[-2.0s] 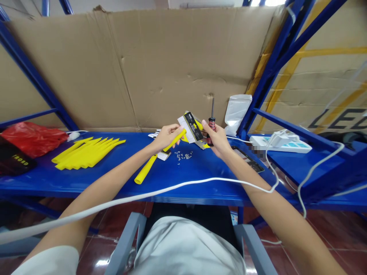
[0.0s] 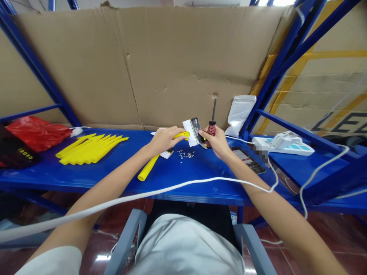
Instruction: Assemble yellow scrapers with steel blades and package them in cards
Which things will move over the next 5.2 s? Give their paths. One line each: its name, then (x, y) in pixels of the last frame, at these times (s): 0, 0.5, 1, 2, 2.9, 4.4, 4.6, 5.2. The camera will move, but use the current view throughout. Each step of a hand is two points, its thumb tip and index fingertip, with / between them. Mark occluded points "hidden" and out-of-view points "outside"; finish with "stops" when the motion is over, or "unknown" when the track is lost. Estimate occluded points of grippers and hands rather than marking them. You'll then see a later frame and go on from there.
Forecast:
yellow scraper with black and white card sleeve: (182, 135) (183, 133) (183, 134) (184, 135) (172, 127) (181, 130) (178, 128) (141, 152)
red and black screwdriver: (212, 127) (206, 129) (205, 129) (208, 129) (212, 126) (210, 127) (210, 127) (204, 132)
left hand: (185, 137)/(185, 132) (184, 135)/(185, 130) (186, 137)/(185, 130) (185, 138)/(188, 130) (174, 117)/(175, 124) (180, 133)/(188, 127) (177, 130)/(184, 125) (150, 150)/(151, 145)
right hand: (197, 131)/(206, 132) (196, 131)/(200, 133) (197, 131)/(199, 132) (199, 130)/(202, 131) (201, 125)/(205, 128) (199, 127)/(204, 129) (199, 128)/(203, 129) (193, 132)/(198, 134)

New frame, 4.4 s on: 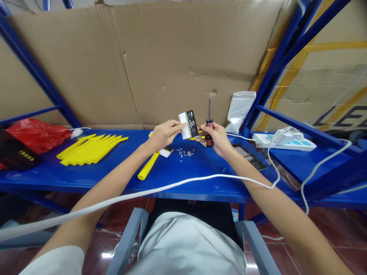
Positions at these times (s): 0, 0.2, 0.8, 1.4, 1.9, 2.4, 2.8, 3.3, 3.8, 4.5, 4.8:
yellow scraper with black and white card sleeve: (179, 128) (175, 126) (140, 151) (136, 156) stops
red and black screwdriver: (209, 125) (210, 124) (202, 129) (203, 128) (205, 131) (206, 129) (208, 127) (210, 126) (210, 139) (215, 157) (215, 157)
yellow T-shaped scraper handle: hidden hidden hidden hidden (108, 146) (114, 140) (137, 123) (158, 117) (154, 128) (158, 131) (158, 131)
left hand: (179, 131)/(188, 125) (176, 128)/(183, 123) (150, 149)/(151, 145) (144, 146)/(144, 141) (121, 141)/(118, 140) (123, 135)/(122, 132) (142, 114)/(144, 117) (169, 103)/(165, 109) (163, 113)/(160, 118) (168, 118)/(164, 123) (169, 119)/(165, 123)
right hand: (198, 125)/(203, 127) (198, 125)/(202, 127) (192, 130)/(197, 132) (194, 133)/(199, 132) (197, 130)/(195, 130) (198, 128)/(197, 128) (200, 128)/(200, 129) (203, 129)/(204, 128) (202, 135)/(205, 133) (201, 149)/(203, 144) (201, 147)/(204, 143)

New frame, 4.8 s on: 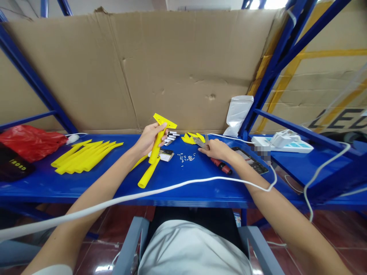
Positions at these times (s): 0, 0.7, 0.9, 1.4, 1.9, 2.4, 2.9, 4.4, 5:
yellow T-shaped scraper handle: (159, 137) (161, 140) (162, 139) (162, 140) (165, 146) (166, 152) (167, 153) (164, 146) (165, 151)
steel scraper blade: (200, 143) (199, 143) (200, 143) (201, 139) (203, 120) (183, 134) (182, 137) (171, 126) (177, 134)
yellow plastic clamp plate: hidden hidden hidden hidden hidden hidden hidden (208, 132) (215, 127)
left hand: (170, 124)/(166, 128) (173, 127)/(169, 133) (173, 127)/(169, 133) (173, 127)/(170, 134) (178, 134)/(176, 140) (185, 138)/(180, 149) (185, 142)/(180, 151) (176, 126)/(175, 137) (180, 133)/(178, 147)
right hand: (202, 151)/(204, 147) (203, 149)/(204, 145) (203, 149)/(205, 145) (202, 141)/(204, 137) (203, 126)/(208, 130) (186, 143)/(194, 146) (185, 145)/(193, 150) (204, 133)/(206, 131) (210, 124)/(205, 127)

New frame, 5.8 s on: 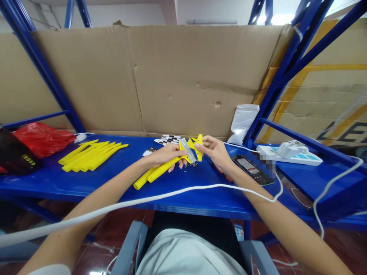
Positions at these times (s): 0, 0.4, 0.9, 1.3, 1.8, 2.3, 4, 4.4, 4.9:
yellow T-shaped scraper handle: (170, 163) (169, 167) (172, 167) (172, 167) (175, 165) (174, 144) (168, 141) (166, 142) (170, 150)
steel scraper blade: (188, 150) (194, 161) (197, 162) (198, 161) (197, 155) (178, 125) (171, 126) (171, 124) (176, 127)
yellow plastic clamp plate: (199, 147) (190, 154) (191, 156) (190, 156) (191, 153) (175, 129) (169, 129) (169, 127) (173, 131)
left hand: (192, 153)/(189, 159) (192, 161)/(189, 168) (194, 160)/(190, 169) (195, 159)/(190, 169) (194, 155)/(192, 164) (179, 131)/(183, 135) (172, 129)/(174, 135) (174, 127)/(174, 134) (178, 130)/(179, 139)
right hand: (195, 144)/(197, 144) (188, 152)/(190, 154) (188, 157)/(194, 151) (190, 149)/(192, 154) (194, 149)/(195, 151) (248, 183)/(250, 172) unknown

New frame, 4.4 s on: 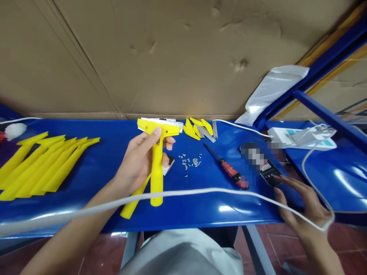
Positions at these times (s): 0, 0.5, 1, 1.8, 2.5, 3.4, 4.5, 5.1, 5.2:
yellow T-shaped scraper handle: (157, 158) (167, 185) (192, 224) (190, 217) (188, 219) (187, 221) (188, 214) (187, 161) (184, 159)
steel scraper blade: (161, 121) (173, 142) (200, 183) (194, 178) (190, 180) (190, 184) (186, 176) (197, 128) (191, 127)
yellow plastic clamp plate: (158, 128) (168, 150) (193, 191) (190, 184) (186, 187) (187, 190) (181, 184) (192, 136) (187, 135)
black smartphone: (262, 165) (262, 165) (262, 165) (262, 165) (265, 169) (269, 173) (274, 182) (278, 185) (277, 184)
left hand: (168, 129)/(169, 137) (180, 153)/(180, 156) (207, 198)/(199, 189) (199, 188)/(196, 187) (196, 191)/(194, 190) (198, 197)/(195, 191) (196, 192)/(192, 176) (204, 141)/(200, 138) (199, 139)/(195, 136)
right hand: (275, 188)/(279, 176) (279, 189)/(286, 183) (278, 189)/(283, 180) (273, 189)/(277, 181) (259, 182)/(265, 170) (266, 178)/(270, 171) (263, 180)/(268, 170) stops

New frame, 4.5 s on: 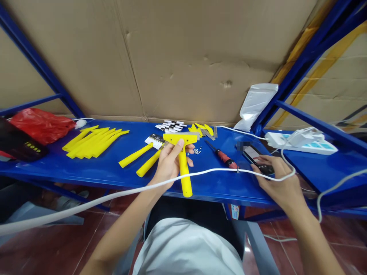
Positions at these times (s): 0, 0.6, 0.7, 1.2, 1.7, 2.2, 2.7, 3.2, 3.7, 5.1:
yellow T-shaped scraper handle: (183, 161) (187, 135) (185, 135) (184, 143) (186, 145) (186, 148) (187, 148) (186, 148) (187, 148) (190, 151)
steel scraper blade: (183, 134) (193, 112) (190, 112) (190, 121) (193, 124) (194, 126) (195, 127) (194, 127) (195, 127) (196, 129)
yellow plastic clamp plate: (180, 139) (190, 117) (187, 118) (187, 126) (190, 128) (192, 130) (192, 131) (192, 130) (192, 130) (194, 133)
black smartphone: (257, 160) (258, 159) (257, 158) (250, 152) (249, 154) (252, 154) (256, 154) stops
left hand: (187, 139)/(188, 140) (196, 118)/(196, 121) (194, 118)/(193, 121) (193, 124)/(193, 128) (195, 128)/(194, 131) (195, 131)/(196, 134) (196, 131)/(197, 133) (196, 131)/(197, 134) (198, 130)/(198, 134) (201, 135)/(202, 138)
right hand: (253, 165)/(257, 158) (254, 165)/(257, 158) (253, 165)/(257, 158) (242, 153)/(242, 145) (240, 157)/(242, 147) (207, 147)/(206, 146) (201, 148)/(201, 150) (199, 151)/(197, 150) (198, 151)/(198, 152) (204, 138)/(206, 139)

